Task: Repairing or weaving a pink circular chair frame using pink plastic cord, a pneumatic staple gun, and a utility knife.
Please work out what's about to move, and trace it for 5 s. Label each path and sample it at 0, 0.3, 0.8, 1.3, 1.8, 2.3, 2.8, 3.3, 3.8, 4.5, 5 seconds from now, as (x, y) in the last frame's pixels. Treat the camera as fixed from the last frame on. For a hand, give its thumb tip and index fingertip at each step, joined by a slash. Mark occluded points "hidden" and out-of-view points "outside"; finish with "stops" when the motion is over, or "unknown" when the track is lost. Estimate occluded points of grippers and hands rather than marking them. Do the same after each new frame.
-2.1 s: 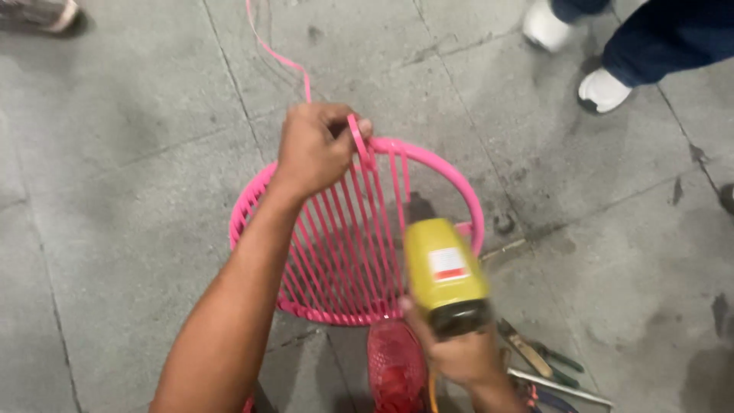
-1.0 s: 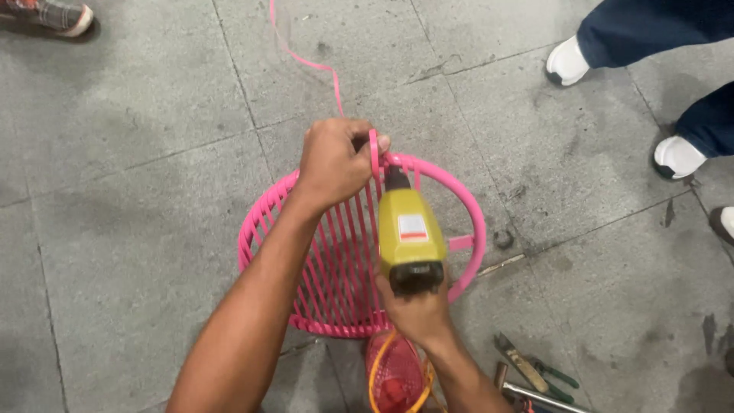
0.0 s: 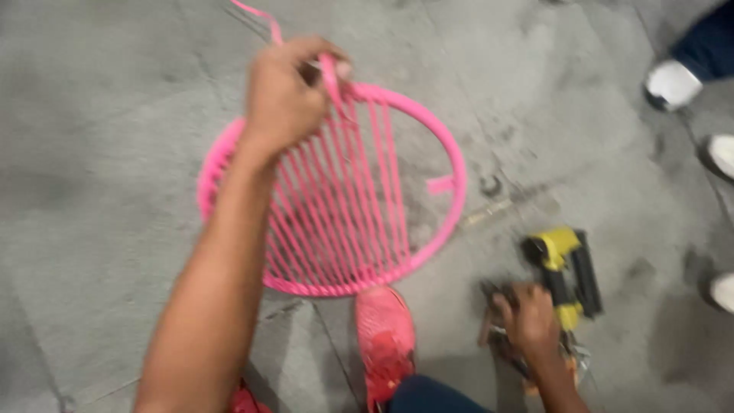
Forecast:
pink circular chair frame: (333, 190) (339, 184) (337, 178) (334, 191) (326, 207) (343, 188) (335, 192) (333, 195) (338, 198) stops
wooden-handled utility knife: (491, 294) (505, 244) (379, 101) (368, 110) (454, 140) (446, 143) (456, 237) (457, 270) stops
pink plastic cord: (273, 23) (268, 9) (263, 6) (267, 7) (242, 14) (110, 89) (164, 143) (163, 139) (183, 131) (204, 123) (205, 120)
left hand: (340, 65)/(341, 62) (354, 80)/(352, 76) (350, 81)/(348, 81) (339, 64)/(331, 79) (348, 88)/(354, 106) (183, 152)/(168, 137) (259, 208)/(235, 197) (253, 207)/(230, 194) (255, 215)/(232, 203) (261, 225)/(241, 212) (261, 226)/(241, 213)
right hand: (505, 298)/(514, 288) (495, 256)/(496, 250) (381, 131)/(369, 133) (372, 125)/(370, 127) (458, 135)/(448, 137) (448, 139)/(448, 144) (461, 235)/(469, 229) (378, 292)/(391, 268) (391, 287)/(395, 270) (401, 131)/(400, 111) (408, 141)/(394, 112)

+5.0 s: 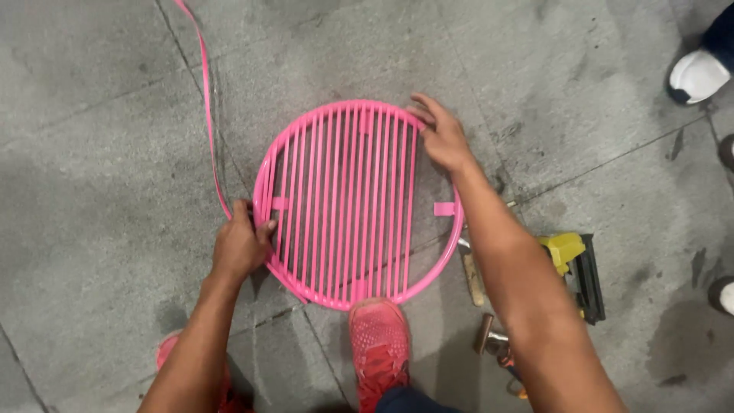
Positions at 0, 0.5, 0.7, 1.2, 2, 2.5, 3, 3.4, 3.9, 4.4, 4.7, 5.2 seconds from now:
pink circular chair frame: (358, 204) (372, 217) (372, 217) (361, 202) (338, 177) (340, 173) (346, 169) (348, 180) stops
pink plastic cord: (209, 109) (231, 116) (307, 151) (437, 143) (513, 150) (430, 206) (506, 151) (433, 153) (410, 155) (411, 157) (430, 156) (422, 149)
left hand: (271, 222)/(250, 207) (300, 225)/(299, 197) (367, 240)/(374, 203) (321, 279)/(327, 263) (330, 289)/(327, 263) (330, 287)/(328, 255) (334, 287)/(332, 256) (335, 303)/(330, 263) (375, 283)/(361, 250) (383, 255)/(379, 257) (361, 271)/(364, 272) (403, 292)/(411, 288)
right hand: (426, 132)/(412, 100) (395, 200)/(385, 191) (384, 258)/(363, 267) (492, 264)/(481, 271) (512, 285)/(487, 281) (503, 318)/(502, 299) (525, 249)/(524, 241) (423, 253)/(423, 240) (410, 257)/(409, 240) (418, 259)/(417, 246) (431, 258)/(450, 241) (502, 297)/(502, 285)

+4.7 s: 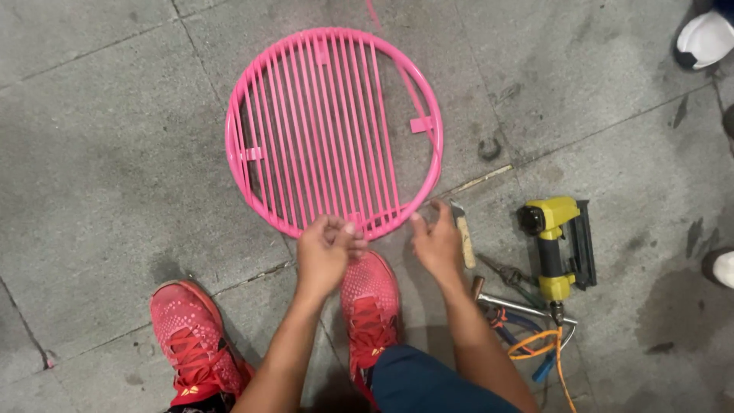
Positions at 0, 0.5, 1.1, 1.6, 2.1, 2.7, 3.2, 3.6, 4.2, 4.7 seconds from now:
yellow pneumatic staple gun: (556, 244) (556, 244) (556, 244) (543, 241) (396, 261) (364, 245) (470, 253) (537, 247) (541, 241) (541, 241)
pink plastic cord: (417, 109) (410, 106) (411, 111) (403, 118) (401, 114) (399, 114) (402, 106) (401, 118) (427, 128) (369, 110)
left hand: (348, 225)/(351, 226) (389, 249)/(397, 246) (393, 222)/(397, 218) (387, 220)/(384, 219) (387, 219)/(385, 217) (384, 218)/(381, 211) (387, 218)/(384, 208) (386, 222)/(382, 192) (386, 231)/(382, 192) (414, 218)/(412, 213)
right hand: (417, 217)/(436, 202) (485, 257)/(486, 246) (557, 259)/(586, 244) (538, 252)/(580, 210) (428, 252)/(443, 208) (398, 233)/(417, 182) (460, 253)/(485, 205) (516, 249)/(541, 223) (445, 214)/(440, 219) (422, 218)/(427, 182)

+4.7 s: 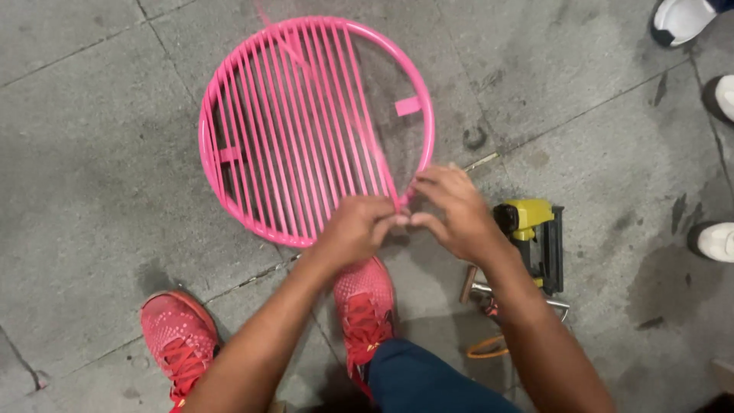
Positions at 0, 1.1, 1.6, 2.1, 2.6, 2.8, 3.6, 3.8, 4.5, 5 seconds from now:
pink circular chair frame: (318, 132) (323, 262) (306, 93) (311, 164) (312, 172) (313, 173) (317, 160) (322, 151) stops
pink plastic cord: (350, 115) (348, 63) outside (375, 3) outside (226, 7) outside outside outside outside
left hand: (403, 222)/(401, 217) (377, 140)/(371, 131) outside (381, 45)/(364, 40) (378, 60)/(356, 58) (387, 56)/(356, 72) (344, 38)/(341, 22) (359, 100)/(357, 78) (376, 119)/(375, 81) (388, 83)/(376, 81)
right hand: (411, 223)/(414, 185) (382, 363)/(390, 333) (372, 221)/(378, 203) (383, 258)/(389, 242) (385, 247)/(393, 237) (386, 186)/(385, 177) (374, 55)/(367, 45) (391, 50)/(378, 52) (408, 54)/(400, 72) (408, 50)/(402, 73)

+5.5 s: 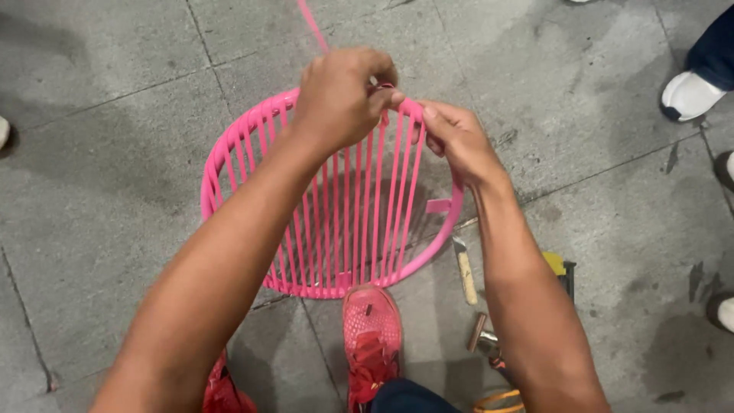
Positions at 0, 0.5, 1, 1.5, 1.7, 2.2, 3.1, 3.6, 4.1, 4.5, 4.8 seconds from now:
pink circular chair frame: (335, 193) (336, 195) (332, 200) (331, 209) (331, 213) (323, 216) stops
yellow pneumatic staple gun: (560, 273) (560, 273) (560, 273) (556, 308) (559, 291) (390, 216) (367, 214) (374, 212) (376, 210) (384, 210) (394, 205)
pink plastic cord: (314, 28) (324, 23) (311, 18) (299, 19) (302, 12) outside (278, 4) (281, 9) (284, 15) (286, 15) (292, 13)
left hand: (401, 98)/(386, 89) (401, 97)/(391, 94) (380, 85)/(370, 89) (373, 87)/(361, 94) (372, 93)/(360, 97) (370, 92)/(353, 96) (369, 96)/(354, 99) (370, 95)/(356, 98) stops
right hand: (424, 113)/(402, 111) (421, 109)/(400, 108) (512, 193)/(514, 178) (530, 316)/(575, 295) (523, 292)/(542, 306) (374, 241)/(384, 225) (371, 235)/(381, 203) (371, 235)/(381, 203) (369, 236)/(378, 204) stops

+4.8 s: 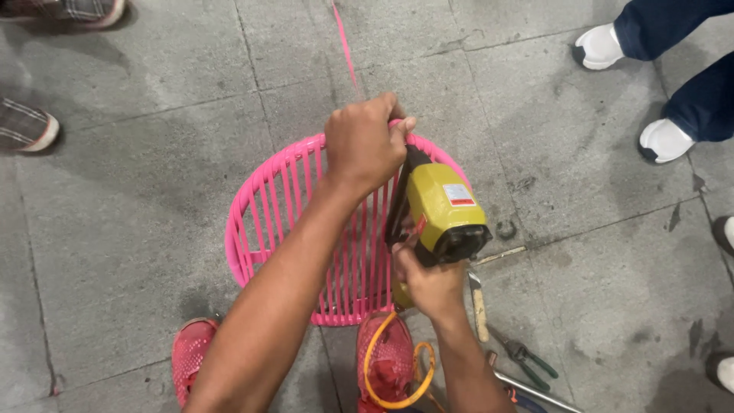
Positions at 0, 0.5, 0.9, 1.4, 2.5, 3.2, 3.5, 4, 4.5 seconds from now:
pink circular chair frame: (352, 227) (359, 228) (353, 223) (354, 225) (360, 231) (363, 231) (362, 231) (353, 234) (365, 210)
yellow pneumatic staple gun: (439, 213) (536, 279) (573, 301) (571, 315) stops
wooden-handled utility knife: (478, 309) (478, 309) (478, 309) (502, 271) (426, 173) (525, 314) (495, 324) stops
pink plastic cord: (346, 48) (346, 58) (337, 73) (333, 59) (355, 65) (344, 79) (385, 171) (357, 96) outside
left hand: (409, 119)/(396, 120) (407, 118)/(394, 121) (410, 115)/(380, 124) (400, 115)/(377, 128) (391, 136)/(374, 141) (401, 126)/(400, 143) (399, 137)/(389, 144) (422, 146)/(413, 163) (263, 75)/(249, 87)
right hand: (398, 246)/(407, 225) (507, 299)/(528, 284) (534, 311)/(564, 291) (490, 276)/(500, 271) (415, 181)/(407, 203) (516, 315)/(522, 322) (485, 273)/(484, 259) (463, 246)/(456, 233) (459, 243)/(458, 237)

